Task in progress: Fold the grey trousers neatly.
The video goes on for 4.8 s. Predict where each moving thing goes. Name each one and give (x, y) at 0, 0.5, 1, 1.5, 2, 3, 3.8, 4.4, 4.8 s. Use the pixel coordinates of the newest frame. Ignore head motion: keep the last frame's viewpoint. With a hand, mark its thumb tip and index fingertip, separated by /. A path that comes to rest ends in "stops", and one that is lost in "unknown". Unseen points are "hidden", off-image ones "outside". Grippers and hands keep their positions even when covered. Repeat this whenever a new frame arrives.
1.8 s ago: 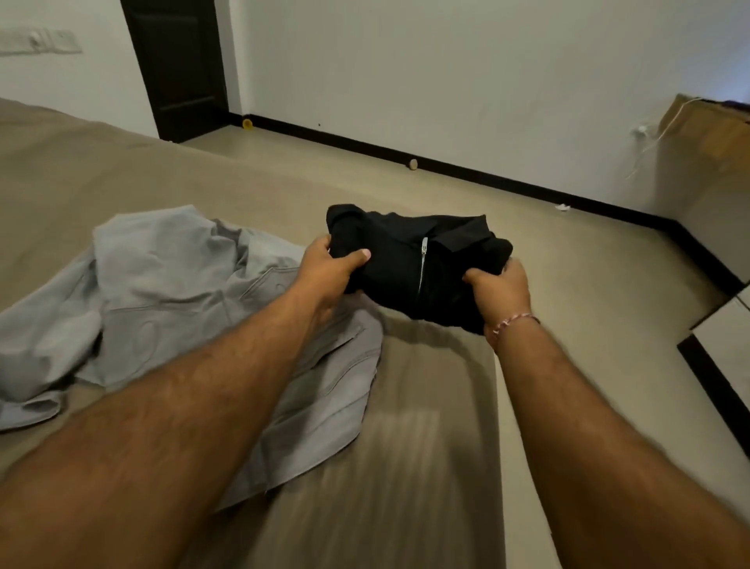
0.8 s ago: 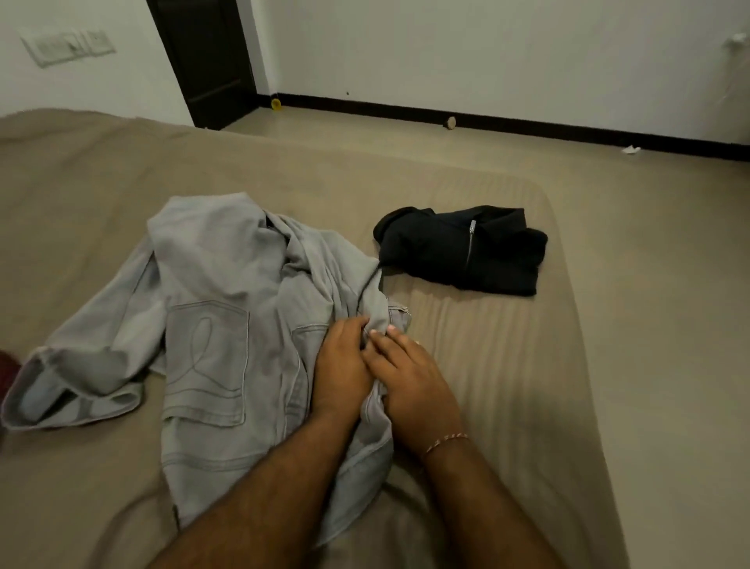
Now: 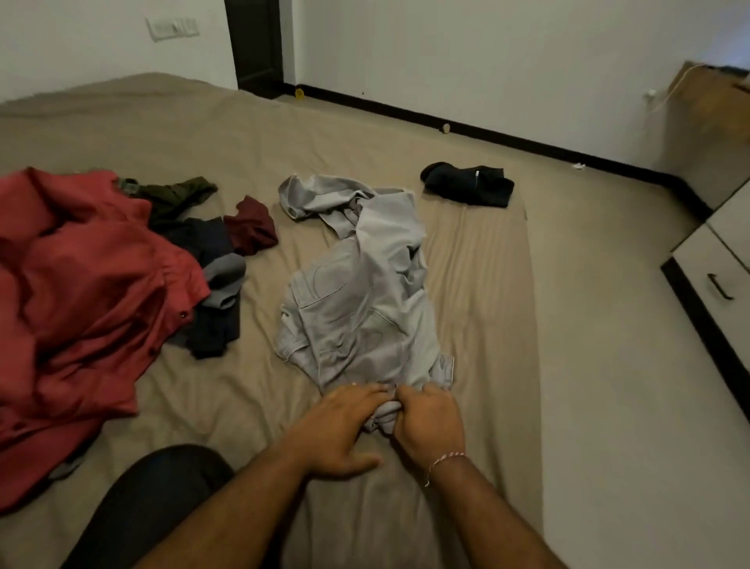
grey trousers: (363, 305) (378, 410) outside (357, 489) (361, 518) (361, 492) (353, 489) (343, 535) outside
left hand: (385, 450)/(397, 400) (308, 397)/(282, 362) (173, 440)/(218, 395) outside outside (337, 539)/(340, 527) outside outside (399, 519)/(404, 487)
right hand: (399, 410)/(400, 414) (441, 554)/(421, 475) outside/(733, 472) (481, 527)/(507, 509) (549, 549)/(550, 563) (357, 560)/(394, 547) (380, 568)/outside (424, 542)/(433, 554) (442, 514)/(441, 478)

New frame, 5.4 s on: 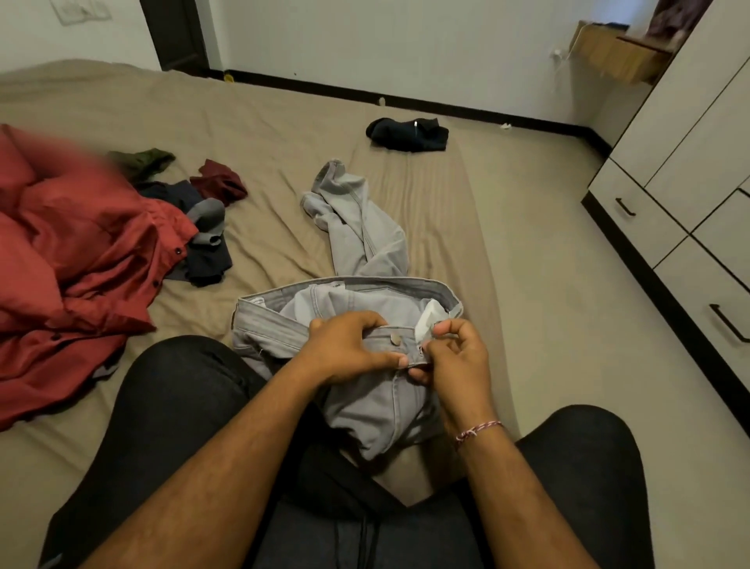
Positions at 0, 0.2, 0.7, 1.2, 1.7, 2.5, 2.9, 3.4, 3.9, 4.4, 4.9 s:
grey trousers: (369, 305) (366, 303) (361, 308) (358, 309) (360, 311) (355, 312) stops
left hand: (410, 356)/(388, 337) (407, 366)/(387, 338) (393, 381)/(386, 370) (387, 386)/(380, 379) (384, 359)/(382, 355) (384, 348)/(378, 361) (375, 353)/(372, 365) (375, 357)/(371, 369) (373, 355)/(370, 369) (383, 355)/(378, 366) (387, 362)/(383, 367)
right hand: (429, 349)/(434, 335) (432, 351)/(436, 338) (419, 355)/(426, 326) (418, 362)/(411, 322) (400, 357)/(431, 316) (392, 356)/(424, 318) (390, 359)/(420, 316) (378, 363)/(403, 316) (389, 361)/(409, 314) (385, 363)/(431, 308) (392, 367)/(417, 338)

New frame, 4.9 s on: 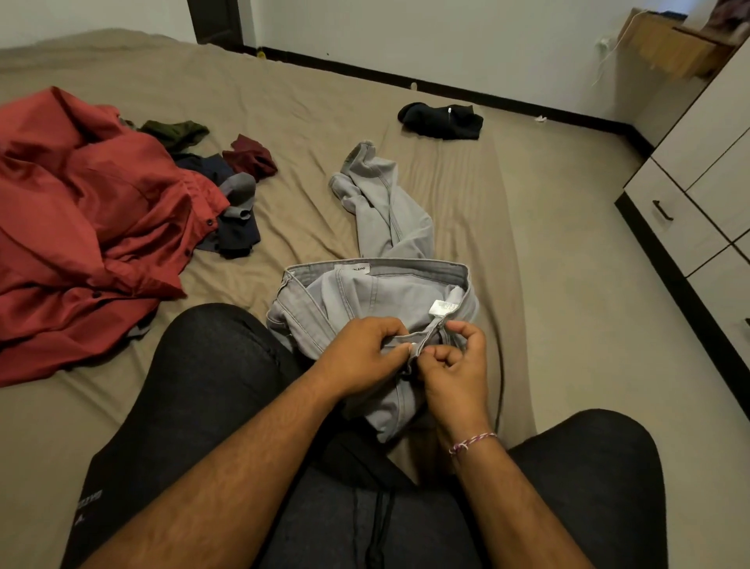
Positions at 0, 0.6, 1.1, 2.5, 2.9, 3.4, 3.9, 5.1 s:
left hand: (411, 346)/(406, 350) (412, 338)/(399, 353) (399, 349)/(387, 359) (397, 347)/(387, 337) (395, 341)/(390, 346) (392, 334)/(393, 345) (395, 348)/(396, 339) (270, 221)/(256, 210)
right hand: (415, 352)/(443, 325) (408, 346)/(435, 334) (400, 355)/(423, 339) (403, 360)/(417, 350) (400, 350)/(408, 346) (402, 348)/(405, 331) (403, 358)/(411, 317) (485, 260)/(519, 266)

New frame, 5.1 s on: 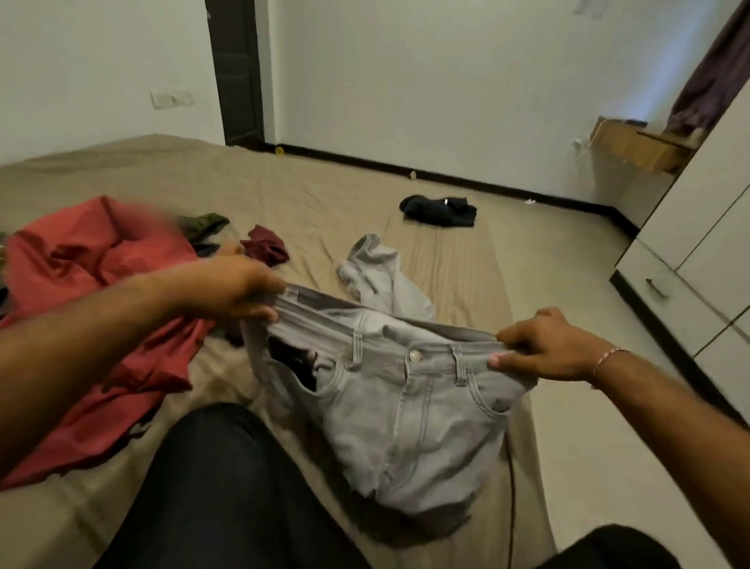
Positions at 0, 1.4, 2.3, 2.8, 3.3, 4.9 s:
grey trousers: (398, 393) (562, 5) outside hidden outside outside
left hand: (284, 318)/(270, 305) outside outside unknown
right hand: (487, 355)/(521, 360) outside unknown

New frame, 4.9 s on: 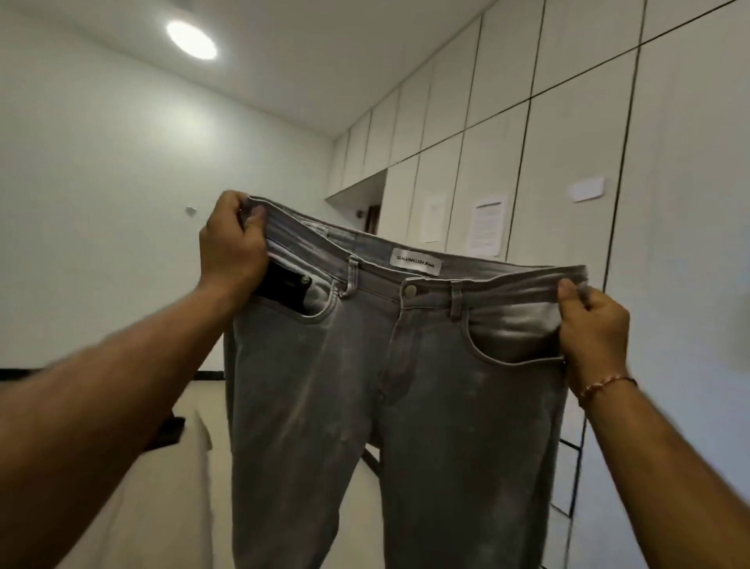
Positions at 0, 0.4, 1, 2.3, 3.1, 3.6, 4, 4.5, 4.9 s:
grey trousers: (387, 405) (318, 436) (196, 490) (281, 505) (388, 430) (319, 519) (279, 563) (201, 260) (44, 423)

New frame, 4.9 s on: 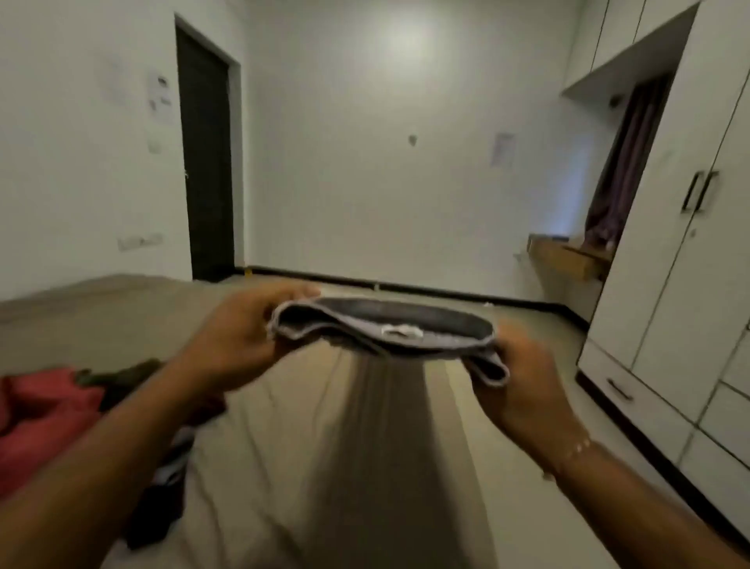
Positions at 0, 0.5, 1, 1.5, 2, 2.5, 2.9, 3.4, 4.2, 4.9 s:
grey trousers: (393, 328) outside outside outside outside outside outside outside outside outside
left hand: (324, 327)/(329, 312) outside outside outside/(277, 555) outside outside (271, 561)/(263, 523) outside (265, 548)/(255, 531) outside
right hand: (461, 345)/(448, 340) outside outside outside outside outside (447, 568)/(463, 524) outside outside/(444, 533) outside

